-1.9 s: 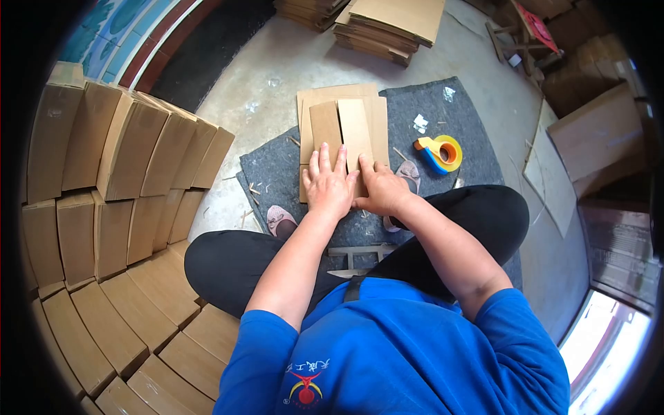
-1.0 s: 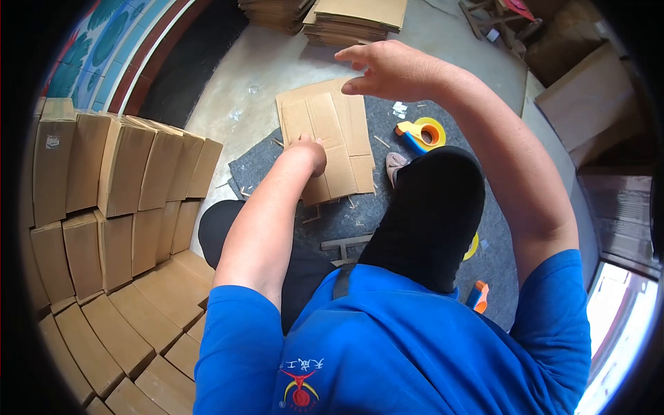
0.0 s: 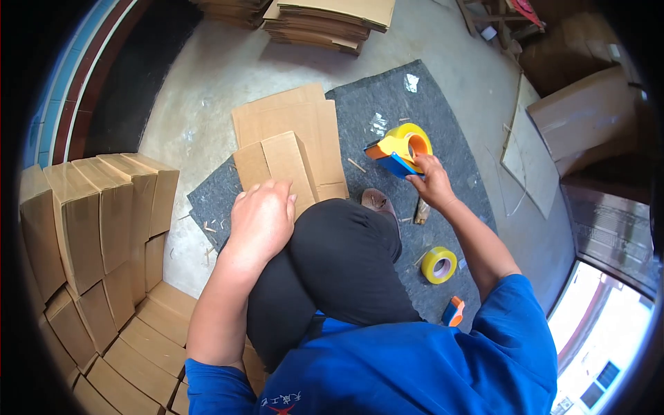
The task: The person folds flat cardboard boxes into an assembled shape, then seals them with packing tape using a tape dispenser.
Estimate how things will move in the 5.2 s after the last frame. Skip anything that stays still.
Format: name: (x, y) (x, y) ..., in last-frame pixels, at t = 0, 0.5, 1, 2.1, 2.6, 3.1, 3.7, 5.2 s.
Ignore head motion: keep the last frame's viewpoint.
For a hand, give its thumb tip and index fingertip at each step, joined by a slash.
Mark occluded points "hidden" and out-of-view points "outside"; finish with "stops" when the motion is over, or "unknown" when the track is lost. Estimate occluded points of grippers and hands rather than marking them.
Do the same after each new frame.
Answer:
brown cardboard box: (276, 174) (284, 185) (284, 185) (284, 185) (280, 185) (270, 188) (272, 187) (264, 190)
blue and orange tape dispenser: (399, 151) (332, 185) (273, 182) (295, 149) (287, 154) stops
left hand: (290, 205)/(288, 184) (272, 200)/(298, 168) (223, 174)/(232, 172) (233, 171)/(250, 181) (240, 173)/(250, 184) (236, 175)/(243, 184) (248, 178)/(248, 187) (223, 172)/(227, 174)
right hand: (409, 178)/(414, 162) (385, 209)/(381, 171) (285, 174)/(323, 159) (305, 136)/(332, 133) stops

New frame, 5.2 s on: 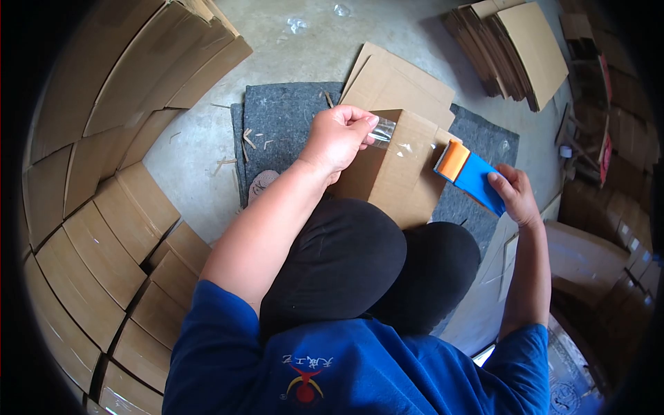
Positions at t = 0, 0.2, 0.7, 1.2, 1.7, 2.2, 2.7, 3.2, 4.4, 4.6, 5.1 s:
brown cardboard box: (396, 169) (396, 169) (396, 169) (396, 169) (406, 168) (412, 175) (401, 174) (400, 171) (389, 176) stops
blue and orange tape dispenser: (470, 175) (470, 175) (470, 176) (470, 175) (470, 175) (471, 177) (476, 178) (505, 198) (473, 183) (507, 199) (520, 339)
left hand: (376, 119)/(375, 123) (377, 120)/(377, 122) (374, 120)/(374, 121) (381, 129)/(379, 123) (381, 149)/(383, 125) (437, 128)/(428, 100) (452, 137)/(447, 133) (458, 139)/(439, 134) (359, 95)/(341, 85) (449, 121)/(434, 107) (532, 343)/(526, 326)
right hand: (488, 173)/(490, 183) (489, 174)/(490, 183) (488, 173)/(491, 184) (488, 173)/(491, 185) (489, 175)/(491, 184) (490, 174)/(489, 181) (491, 174)/(491, 187) (515, 195)/(514, 201) (465, 167)/(466, 173) (516, 202)/(513, 203) (531, 357)/(536, 325)

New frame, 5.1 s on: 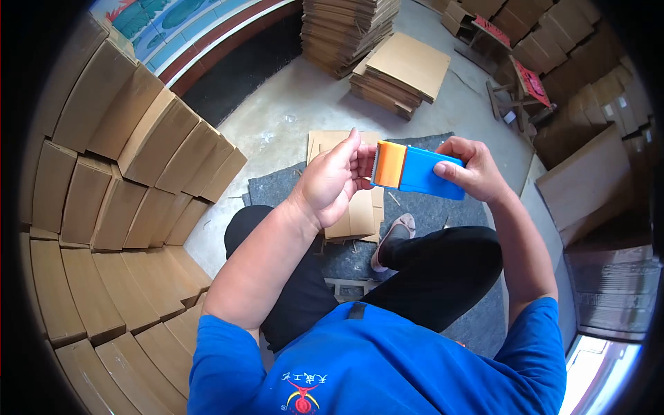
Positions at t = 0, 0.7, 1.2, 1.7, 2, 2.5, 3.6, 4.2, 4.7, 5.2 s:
brown cardboard box: (350, 202) (350, 202) (350, 202) (350, 202) (344, 193) hidden (344, 191) (352, 188) stops
blue and orange tape dispenser: (417, 170) (403, 208) (395, 217) (397, 216) (399, 216) (407, 216) (366, 251) (431, 196) (396, 189) (376, 205)
left hand: (355, 132)/(380, 146) (311, 202)/(310, 208) (319, 215)/(321, 218) (321, 225)/(309, 214) (375, 238)/(355, 203) unknown
right hand: (433, 167)/(438, 163) (402, 203)/(415, 198) (397, 213)/(407, 206) (398, 212)/(408, 207) (399, 213)/(408, 209) (404, 215)/(416, 209) (370, 262)/(370, 248) (425, 203)/(427, 196) (415, 200)/(404, 176) (382, 203)/(384, 194)

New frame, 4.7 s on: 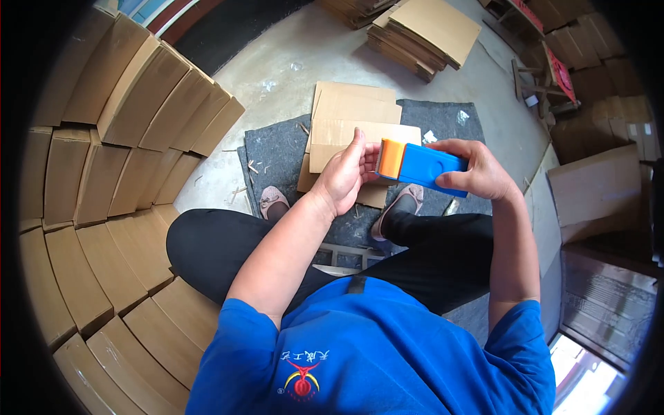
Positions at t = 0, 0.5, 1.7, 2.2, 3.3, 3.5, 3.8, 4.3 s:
brown cardboard box: (363, 148) (363, 148) (364, 159) (364, 156) (370, 153) (370, 153) (367, 154) (377, 151)
blue and orange tape dispenser: (421, 166) (391, 179) (363, 143) (373, 144) (457, 158) (460, 160) (471, 159) (461, 157)
left hand: (356, 129)/(381, 146) (355, 162)/(364, 165) (306, 157)/(293, 167) (323, 138)/(315, 137) (406, 160)/(404, 132) (428, 173)/(429, 137) (420, 169)/(424, 137) (423, 178)/(428, 137)
right hand: (444, 184)/(431, 151) (404, 181)/(405, 167) (362, 140)/(379, 133) (361, 138)/(384, 132) (454, 157)/(463, 160) (457, 159)/(465, 161) (469, 158)/(474, 162) (442, 159)/(444, 162)

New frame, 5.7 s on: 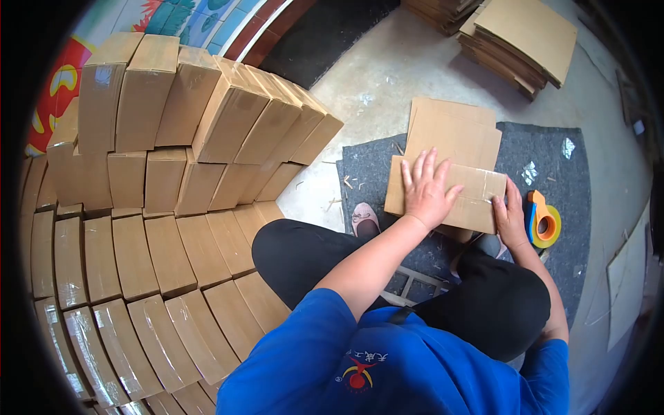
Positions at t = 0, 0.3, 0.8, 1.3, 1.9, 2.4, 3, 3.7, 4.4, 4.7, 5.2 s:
brown cardboard box: (446, 195) (451, 197) (352, 139) hidden (58, 118) (68, 103) hidden hidden hidden hidden hidden
brown cardboard box: (451, 140) (451, 140) (451, 140) (451, 140) (451, 140) (451, 140) (451, 140) (445, 170) (466, 183) (467, 195) (465, 197)
left hand: (454, 186)/(441, 163) (397, 176)/(396, 175) (361, 241)/(289, 189) unknown
right hand: (495, 198)/(506, 177) (499, 196)/(497, 208) (494, 156)/(502, 107) unknown

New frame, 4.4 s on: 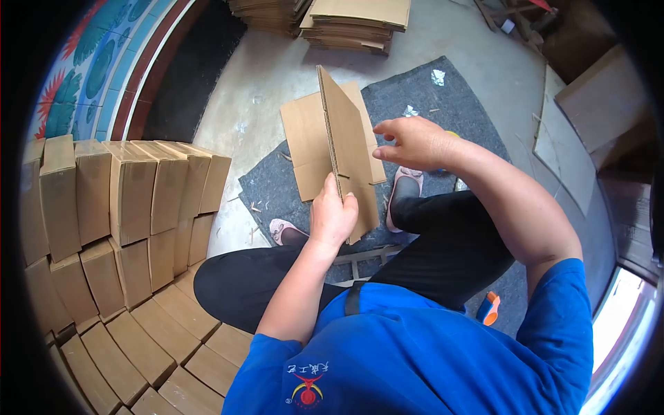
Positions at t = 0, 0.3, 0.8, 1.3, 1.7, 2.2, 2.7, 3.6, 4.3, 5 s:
brown cardboard box: (348, 150) (355, 163) (354, 167) (321, 148) (317, 145) (324, 142) (324, 142) (323, 148) (327, 148) (329, 144)
left hand: (347, 193)/(335, 174) (365, 191)/(351, 178) (344, 169)/(351, 181) (287, 130)/(286, 139) (343, 192)/(340, 179) (339, 151)/(330, 137) (337, 130)/(327, 108) (332, 146)/(313, 127) (334, 151)/(321, 131) (325, 157)/(321, 134)
right hand: (375, 152)/(380, 131) (337, 158)/(353, 157) (353, 157)/(358, 139) (360, 167)/(363, 150) (353, 164)/(357, 141) (352, 161)/(359, 137) (352, 160)/(357, 138) (346, 193)/(341, 136) (356, 186)/(348, 142) (430, 158)/(442, 156)

